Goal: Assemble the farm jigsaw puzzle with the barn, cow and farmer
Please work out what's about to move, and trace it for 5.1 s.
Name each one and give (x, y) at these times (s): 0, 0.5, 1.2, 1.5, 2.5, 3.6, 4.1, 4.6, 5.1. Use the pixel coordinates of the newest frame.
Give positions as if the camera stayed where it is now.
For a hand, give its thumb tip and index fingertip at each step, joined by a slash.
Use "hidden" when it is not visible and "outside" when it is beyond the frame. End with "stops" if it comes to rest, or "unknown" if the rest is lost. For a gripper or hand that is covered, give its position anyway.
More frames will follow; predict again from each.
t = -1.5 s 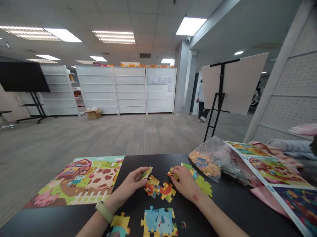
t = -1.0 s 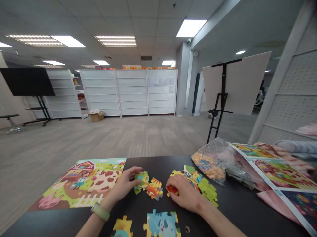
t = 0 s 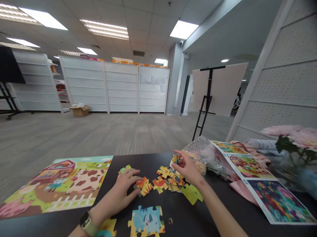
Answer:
blue elephant puzzle section: (147, 221) (147, 221) (147, 221) (147, 221) (147, 221) (153, 209) (150, 212) (149, 211) (152, 212)
cream, teal and red puzzle piece: hidden hidden hidden (179, 169) (162, 180) (129, 202) stops
orange striped puzzle piece: (144, 186) (144, 186) (145, 186) (145, 184) (129, 174) stops
teal and yellow puzzle piece: (176, 160) (148, 186) (136, 182) hidden hidden hidden hidden hidden hidden
left hand: (138, 189)/(143, 180) (144, 191)/(145, 178) (134, 185)/(137, 172) (142, 193)/(150, 191) (140, 187)/(145, 180) (128, 200)/(132, 190) (132, 214)/(136, 194) (132, 202)/(136, 194) (129, 223)/(138, 197)
right hand: (173, 164)/(174, 154) (164, 168)/(163, 172) (177, 172)/(175, 162) (183, 174)/(173, 161) (167, 184)/(160, 177) (161, 219)/(152, 204) (158, 227)/(149, 208) (159, 224)/(149, 208) (166, 176)/(161, 170)

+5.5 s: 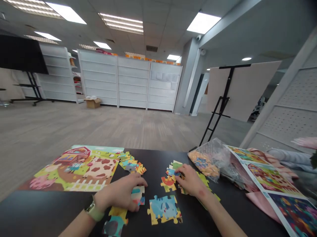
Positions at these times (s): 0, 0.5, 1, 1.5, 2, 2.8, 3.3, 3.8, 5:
blue elephant puzzle section: (164, 209) (164, 209) (164, 209) (162, 212) (161, 212) (160, 206) (159, 205) (166, 204) (165, 206)
cream and blue puzzle piece: (171, 172) (174, 171) (157, 188) (153, 192) (152, 192) (152, 188) (152, 188) (157, 185) (157, 186)
bunch of green puzzle pieces: (207, 186) (207, 186) (207, 186) (207, 186) (207, 186) (207, 186) (207, 186) (207, 186) (228, 198)
left hand: (135, 214)/(147, 189) (158, 219)/(159, 198) (135, 207)/(144, 182) (154, 221)/(157, 188) (141, 215)/(148, 183) (138, 208)/(146, 186) (141, 181)/(146, 178) (153, 214)/(160, 198) (148, 194)/(154, 192)
right hand: (177, 175)/(175, 173) (179, 176)/(176, 171) (166, 188)/(158, 179) (162, 193)/(153, 198) (156, 223)/(153, 201) (157, 227)/(152, 195) (151, 232)/(150, 194) (198, 159)/(192, 158) (228, 204)/(220, 193)

